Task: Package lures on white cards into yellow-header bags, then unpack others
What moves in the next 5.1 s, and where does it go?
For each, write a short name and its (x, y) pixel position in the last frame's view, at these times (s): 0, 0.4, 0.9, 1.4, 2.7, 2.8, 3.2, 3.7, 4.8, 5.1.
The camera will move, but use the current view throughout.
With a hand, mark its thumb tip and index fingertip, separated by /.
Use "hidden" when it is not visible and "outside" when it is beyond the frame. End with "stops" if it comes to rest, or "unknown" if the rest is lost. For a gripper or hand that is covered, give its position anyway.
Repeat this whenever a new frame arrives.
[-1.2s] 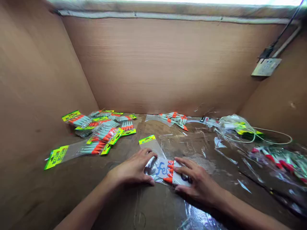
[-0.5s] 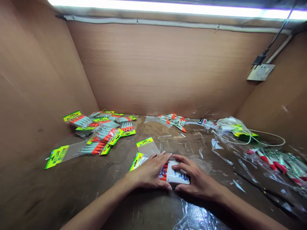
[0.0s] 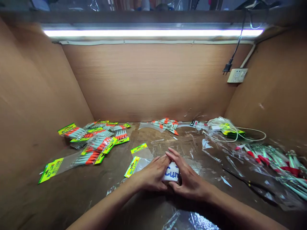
white card sleeve with blue lettering: (170, 172) (148, 127) (140, 125) (132, 123) (141, 152) (140, 150) (160, 126) (181, 128) stops
clear bag with yellow header: (140, 168) (139, 161) (137, 151) (135, 140) (148, 185) (146, 184) (145, 181) (151, 182) (162, 175) (160, 171)
bunch of five orange-tipped lures: hidden hidden hidden hidden (147, 181) (145, 180) (144, 177) (150, 178) (162, 171) (159, 168)
left hand: (171, 192)/(176, 161) (159, 142)/(157, 127) unknown
right hand: (175, 183)/(168, 154) (180, 163)/(186, 139) (178, 163)/(180, 141) (178, 166)/(176, 144) (138, 144)/(137, 129) (137, 140)/(135, 129) (162, 119)/(165, 110) (149, 146)/(151, 149) (162, 131)/(162, 135) (210, 117)/(207, 122)

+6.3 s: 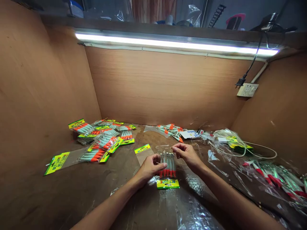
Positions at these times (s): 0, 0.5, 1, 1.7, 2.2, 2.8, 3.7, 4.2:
clear bag with yellow header: (167, 169) (167, 169) (167, 172) (167, 175) (166, 175) (167, 174) (164, 183) (162, 188)
bunch of five orange-tipped lures: (167, 166) (167, 167) (168, 170) (168, 172) (167, 171) (168, 171) (165, 179) (162, 185)
left hand: (167, 164)/(165, 162) (167, 163)/(163, 165) (168, 165)/(161, 164) (169, 165)/(164, 165) (167, 164)/(163, 165) (171, 169)/(170, 164) (162, 160)/(162, 161) (163, 179)/(165, 162)
right hand: (173, 147)/(173, 150) (173, 147)/(173, 150) (172, 155)/(168, 153) (174, 156)/(173, 158) (172, 156)/(169, 158) (174, 148)/(176, 135) (168, 160)/(167, 161) (168, 166)/(166, 168)

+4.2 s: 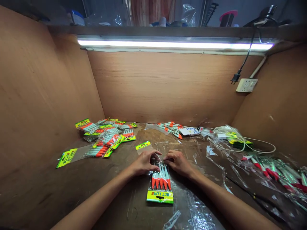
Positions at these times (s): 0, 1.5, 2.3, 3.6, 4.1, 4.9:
white card sleeve with blue lettering: (189, 131) (189, 131) (183, 123) (152, 151) (151, 157) (155, 154)
clear bag with yellow header: (161, 181) (154, 169) (110, 141) stops
bunch of five orange-tipped lures: (161, 178) (153, 166) (109, 140) stops
orange-tipped pale lure: hidden hidden hidden (172, 135) (159, 158) (159, 158)
left hand: (161, 171)/(163, 156) (151, 154)/(148, 149) (151, 155)/(150, 139) (146, 159)/(149, 142) (148, 164)/(153, 144) (146, 165)/(152, 144)
right hand: (166, 161)/(164, 162) (183, 166)/(174, 159) (185, 123)/(184, 124) (175, 136)/(173, 139) (159, 156)/(160, 156) (184, 130)/(181, 129)

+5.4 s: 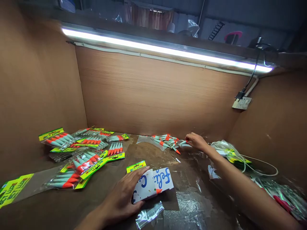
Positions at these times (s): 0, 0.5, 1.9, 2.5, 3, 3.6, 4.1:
white card sleeve with blue lettering: (152, 183) (152, 184) (154, 196) (156, 196) (156, 190) (155, 196) (154, 198)
orange-tipped pale lure: (158, 191) (159, 191) (162, 201) (163, 199) (165, 199) (163, 206) (162, 207)
orange-tipped pale lure: (183, 142) (179, 161) (169, 162) (172, 160) (166, 183) (163, 199) (162, 200)
orange-tipped pale lure: hidden (170, 160) (161, 162) (161, 162) (161, 162) (154, 161) (164, 159)
left hand: (139, 201)/(149, 170) (140, 202)/(149, 170) (147, 169)/(151, 160) (153, 193)/(154, 167) (150, 212)/(153, 174) (149, 220)/(152, 175) (147, 223)/(151, 177)
right hand: (188, 142)/(186, 142) (176, 161)/(177, 166) (175, 164)/(173, 162) (179, 163)/(178, 164) (170, 183)/(170, 184) (156, 162)/(154, 158) (169, 159)/(169, 156)

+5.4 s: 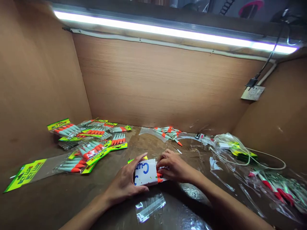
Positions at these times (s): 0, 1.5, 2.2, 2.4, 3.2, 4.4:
white card sleeve with blue lettering: (148, 172) (151, 174) (152, 178) (153, 178) (152, 174) (151, 175)
orange-tipped pale lure: (160, 180) (160, 182) (160, 187) (161, 188) (160, 182) (160, 183)
orange-tipped pale lure: (159, 176) (159, 177) (160, 181) (161, 182) (160, 176) (160, 178)
orange-tipped pale lure: (159, 171) (159, 173) (160, 176) (160, 177) (159, 172) (159, 173)
orange-tipped pale lure: hidden (160, 165) (159, 172) (160, 172) (159, 168) (159, 169)
orange-tipped pale lure: hidden (176, 140) (177, 141) (179, 137) (168, 158) (158, 165)
left hand: (147, 189)/(146, 155) (147, 192)/(147, 156) (146, 197)/(149, 160) (145, 197)/(149, 160) (147, 193)/(146, 156) (149, 194)/(151, 163)
right hand: (159, 171)/(157, 170) (165, 167)/(166, 167) (181, 142)/(180, 144) (181, 139)/(180, 139) (174, 157)/(174, 158) (161, 167)/(160, 167)

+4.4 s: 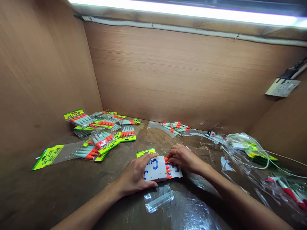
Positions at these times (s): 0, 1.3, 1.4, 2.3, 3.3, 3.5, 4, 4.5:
white card sleeve with blue lettering: (159, 169) (180, 180) (180, 180) (186, 177) (202, 170) (196, 173) (180, 201) (177, 201)
clear bag with yellow header: (156, 190) (148, 188) (143, 185) (126, 191) (135, 181) (123, 202) (134, 205) (130, 202)
orange-tipped pale lure: (169, 177) hidden hidden (172, 176) (190, 174) (182, 177) (168, 214) (166, 213)
orange-tipped pale lure: (168, 172) hidden hidden (176, 173) (194, 169) (186, 173) (170, 206) (167, 205)
orange-tipped pale lure: (168, 167) hidden hidden (178, 170) (195, 165) (188, 169) (171, 199) (167, 198)
orange-tipped pale lure: (167, 164) hidden hidden (180, 167) (196, 160) (189, 164) (171, 192) (167, 192)
orange-tipped pale lure: (167, 160) hidden hidden (182, 165) (198, 157) (191, 162) (172, 190) (167, 190)
left hand: (157, 187)/(159, 156) (153, 186)/(156, 174) (151, 184)/(149, 176) (146, 173)/(145, 166) (148, 163)/(148, 146) (149, 170)/(154, 149) (161, 188)/(165, 164) (167, 216)/(158, 197)
right hand: (169, 161)/(168, 161) (182, 198)/(174, 177) (179, 204)/(175, 186) (192, 193)/(191, 165) (213, 187)/(210, 154) (210, 192)/(203, 157) (194, 218)/(181, 179) (191, 222)/(180, 178)

